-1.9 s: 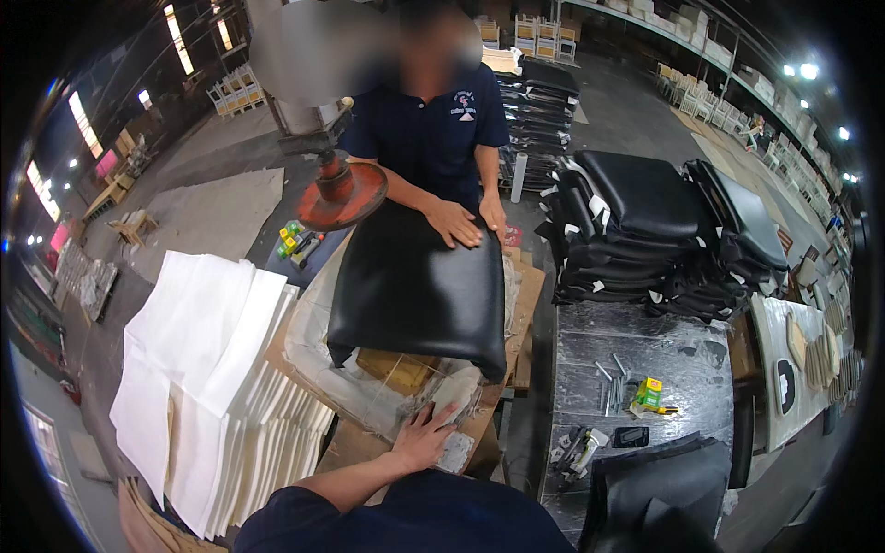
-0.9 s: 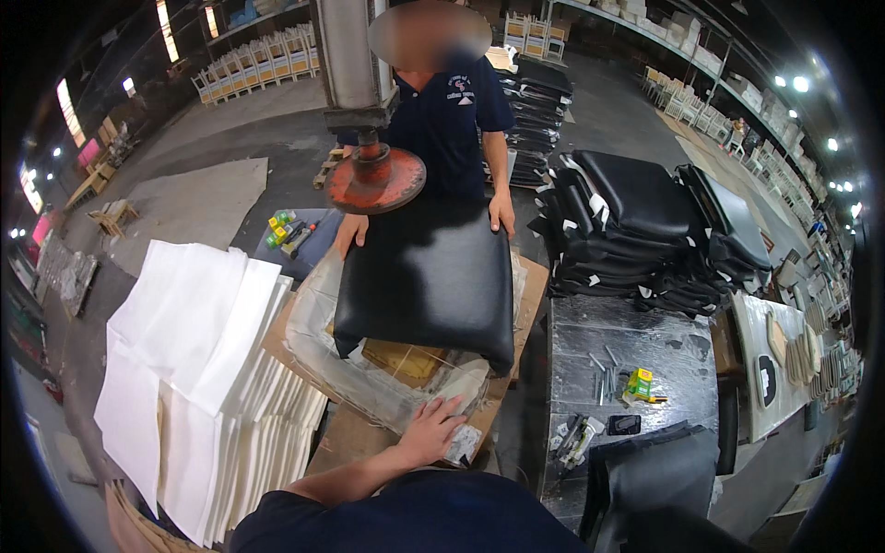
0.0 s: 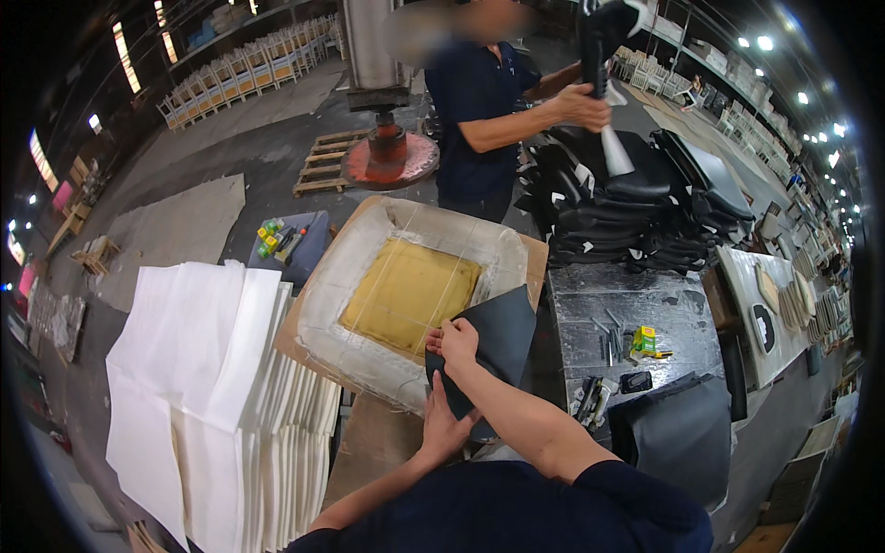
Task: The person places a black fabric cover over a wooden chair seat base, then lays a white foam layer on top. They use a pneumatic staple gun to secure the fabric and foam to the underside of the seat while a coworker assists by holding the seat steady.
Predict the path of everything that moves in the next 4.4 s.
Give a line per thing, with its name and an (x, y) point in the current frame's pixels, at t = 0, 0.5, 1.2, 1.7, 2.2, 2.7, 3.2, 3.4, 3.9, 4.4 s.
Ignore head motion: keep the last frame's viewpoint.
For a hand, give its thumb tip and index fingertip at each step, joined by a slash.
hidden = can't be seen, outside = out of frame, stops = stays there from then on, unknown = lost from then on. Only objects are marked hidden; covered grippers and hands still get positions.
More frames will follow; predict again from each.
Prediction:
black fabric cover sheet: (491, 346) (480, 395) (450, 373) (418, 350) (395, 329) (388, 317) (410, 310) (409, 305) (407, 310) (392, 308)
left hand: (475, 409)/(432, 372) (411, 397)/(407, 374) (341, 382)/(349, 367) (308, 348)/(307, 345) (290, 254)/(286, 255) (295, 226)/(292, 231) (296, 364)/(297, 367) (293, 353)/(294, 359) (305, 373)/(304, 368) (350, 395)/(325, 366)
right hand: (440, 316)/(439, 325) (513, 350)/(526, 332) (552, 307)/(557, 307) (503, 278)/(510, 274) (492, 246)/(498, 244) (481, 217)/(488, 215) (519, 345)/(528, 345) (523, 343)/(531, 348) (529, 335)/(533, 340) (526, 328)/(534, 324)

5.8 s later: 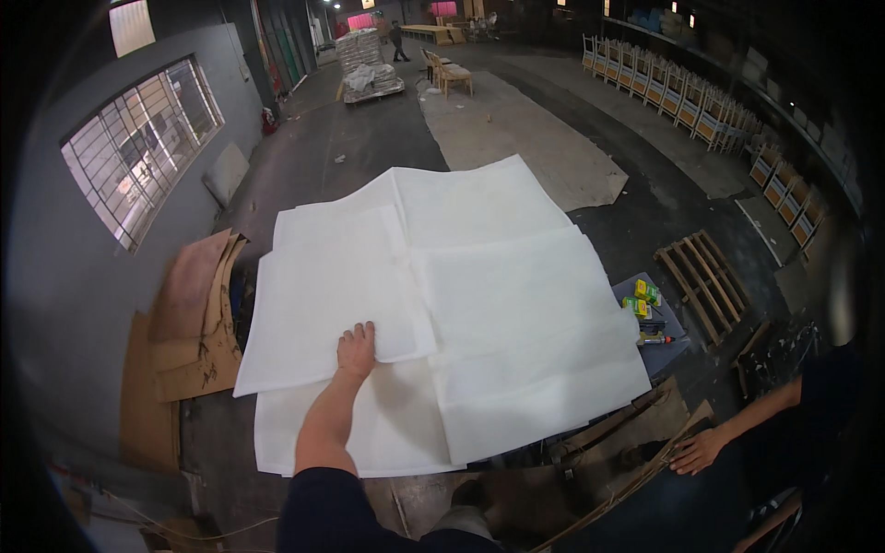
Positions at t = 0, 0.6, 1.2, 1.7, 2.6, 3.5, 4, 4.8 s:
black fabric cover sheet: (691, 505) (691, 505) (655, 543) outside stops
wooden seat base with white foam: (336, 297) (305, 288) (354, 303) (795, 321) hidden outside outside hidden
left hand: (367, 353)/(370, 320) (299, 246)/(293, 211) (320, 187)/(307, 148) unknown
right hand: outside outside outside (683, 419)/(674, 386) outside unknown

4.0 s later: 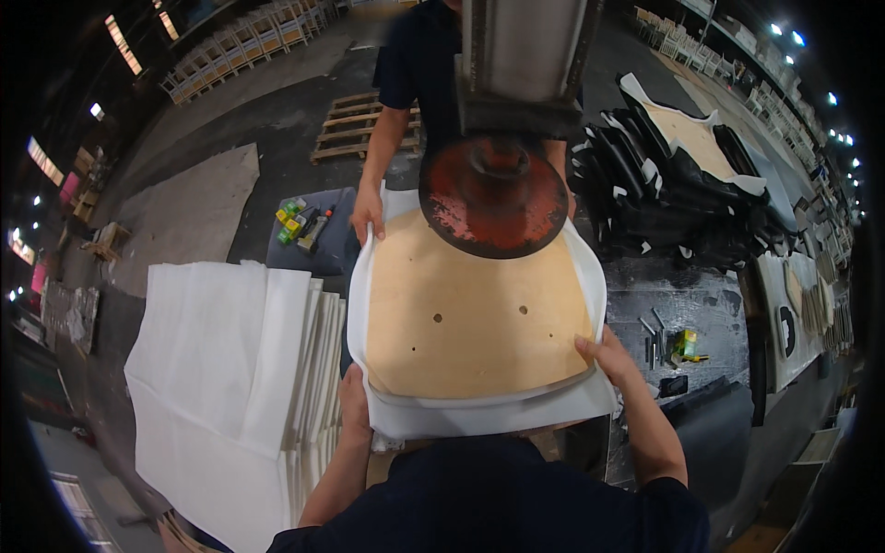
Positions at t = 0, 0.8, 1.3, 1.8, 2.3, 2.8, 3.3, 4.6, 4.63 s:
black fabric cover sheet: (452, 326) (452, 326) (452, 326) (354, 372) (352, 355) (614, 309) (613, 297) (612, 290) (613, 289)
left hand: (353, 362)/(370, 356) (367, 368)/(365, 356) (363, 367)/(358, 365) (347, 362)/(340, 352) (359, 368)/(358, 365) (409, 339)/(405, 319) (567, 311)/(583, 309) (566, 312)/(577, 312) (566, 313)/(576, 313)
right hand: (574, 339)/(579, 321) (568, 347)/(589, 331) (558, 354)/(583, 344) (590, 329)/(586, 326) (590, 319)/(585, 328) (582, 321)/(584, 323) (584, 314)/(581, 321) (578, 320)/(579, 323) (578, 320)/(580, 324)

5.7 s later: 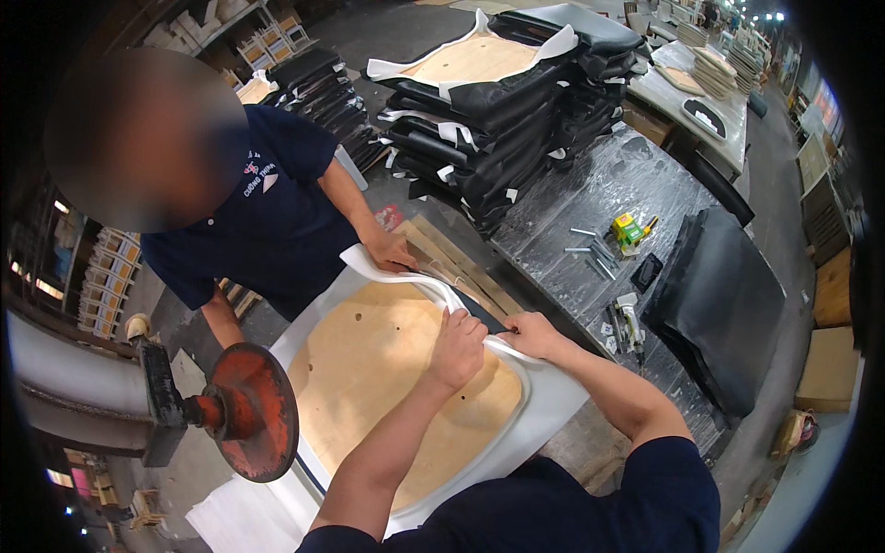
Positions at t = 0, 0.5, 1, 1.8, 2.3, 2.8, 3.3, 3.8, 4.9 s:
black fabric cover sheet: (478, 311) (478, 312) (444, 285) (541, 329) (358, 504) (342, 496) (336, 486) (341, 482) (327, 478)
left hand: (482, 342)/(483, 336) (480, 344)/(481, 339) (477, 341)/(481, 337) (331, 472)/(315, 464) (355, 496)/(356, 494) (348, 491)/(352, 490) (349, 489)/(358, 491) stops
right hand: (496, 335)/(507, 333) (498, 334)/(509, 331) (449, 291)/(456, 290) (524, 338)/(523, 333) (515, 322)/(514, 323) (501, 322)/(503, 322) (500, 325)/(505, 322) (511, 317)/(513, 318) (501, 325)/(510, 332)

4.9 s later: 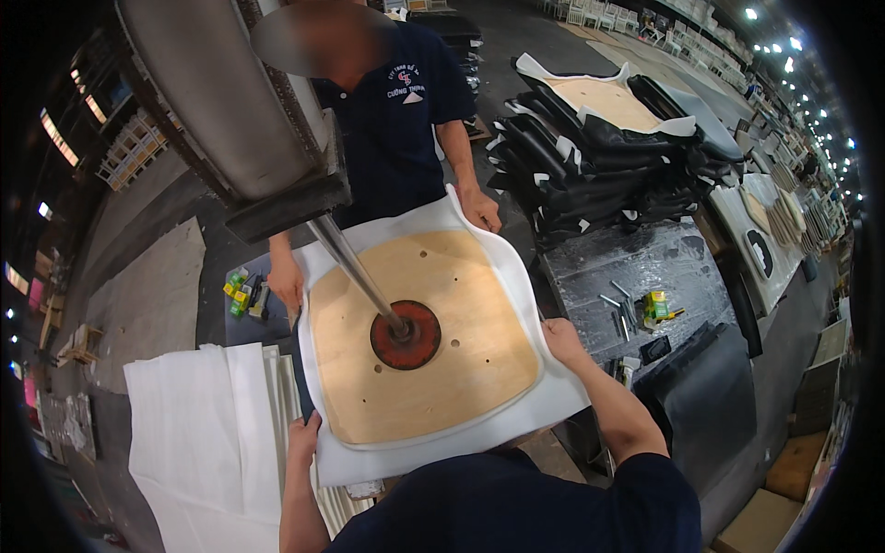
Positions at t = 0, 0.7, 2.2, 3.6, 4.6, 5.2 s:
black fabric cover sheet: (301, 387) (312, 384) (314, 373) (495, 429) (535, 405) (339, 426)
left hand: (316, 406)/(324, 416) (318, 431)/(326, 441) (383, 386)/(363, 357) (520, 415)/(537, 428) (470, 413)/(475, 420) (330, 454)/(340, 446)
right hand: (534, 321)/(536, 332) (522, 329)/(535, 342) (460, 345)/(460, 320) (533, 400)/(537, 418) (549, 393)/(561, 407) (387, 478)/(390, 484)

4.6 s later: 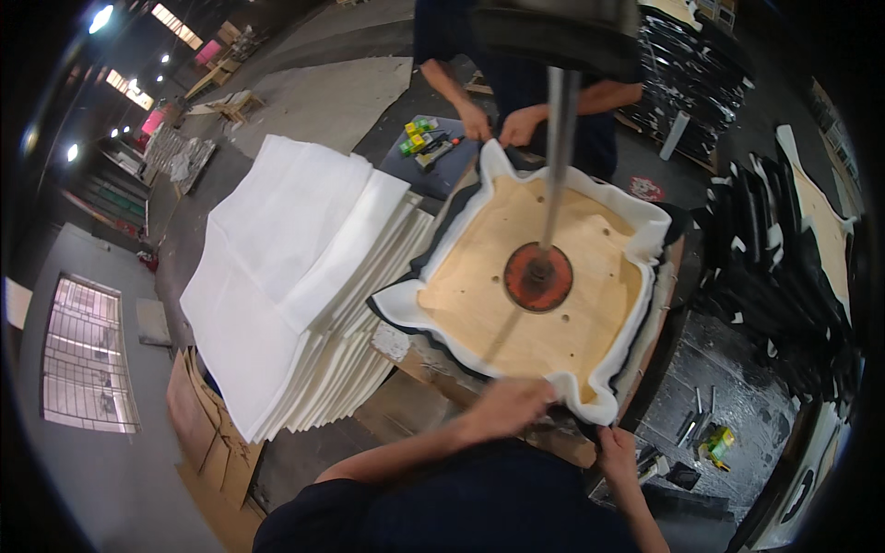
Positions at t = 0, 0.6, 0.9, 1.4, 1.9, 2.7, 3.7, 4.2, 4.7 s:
black fabric cover sheet: (581, 422) (416, 302) (401, 304) (402, 316) (401, 313) (437, 337) (441, 339) (487, 378) (489, 385)
left hand: (531, 380)/(528, 390) (389, 318)/(402, 318) (387, 319)/(401, 319) (399, 307)/(393, 318) (404, 289)/(394, 307) (431, 316)/(428, 339) (443, 317)/(432, 339) (484, 358)/(482, 388) (480, 365)/(483, 394)
right hand: (597, 422)/(592, 442) (416, 374)/(414, 380) (411, 340)/(402, 344) (408, 318)/(394, 322) (414, 303)/(397, 321) (440, 359)/(451, 345) (464, 372)/(471, 365) (497, 393)/(496, 381) (520, 406)/(521, 398)

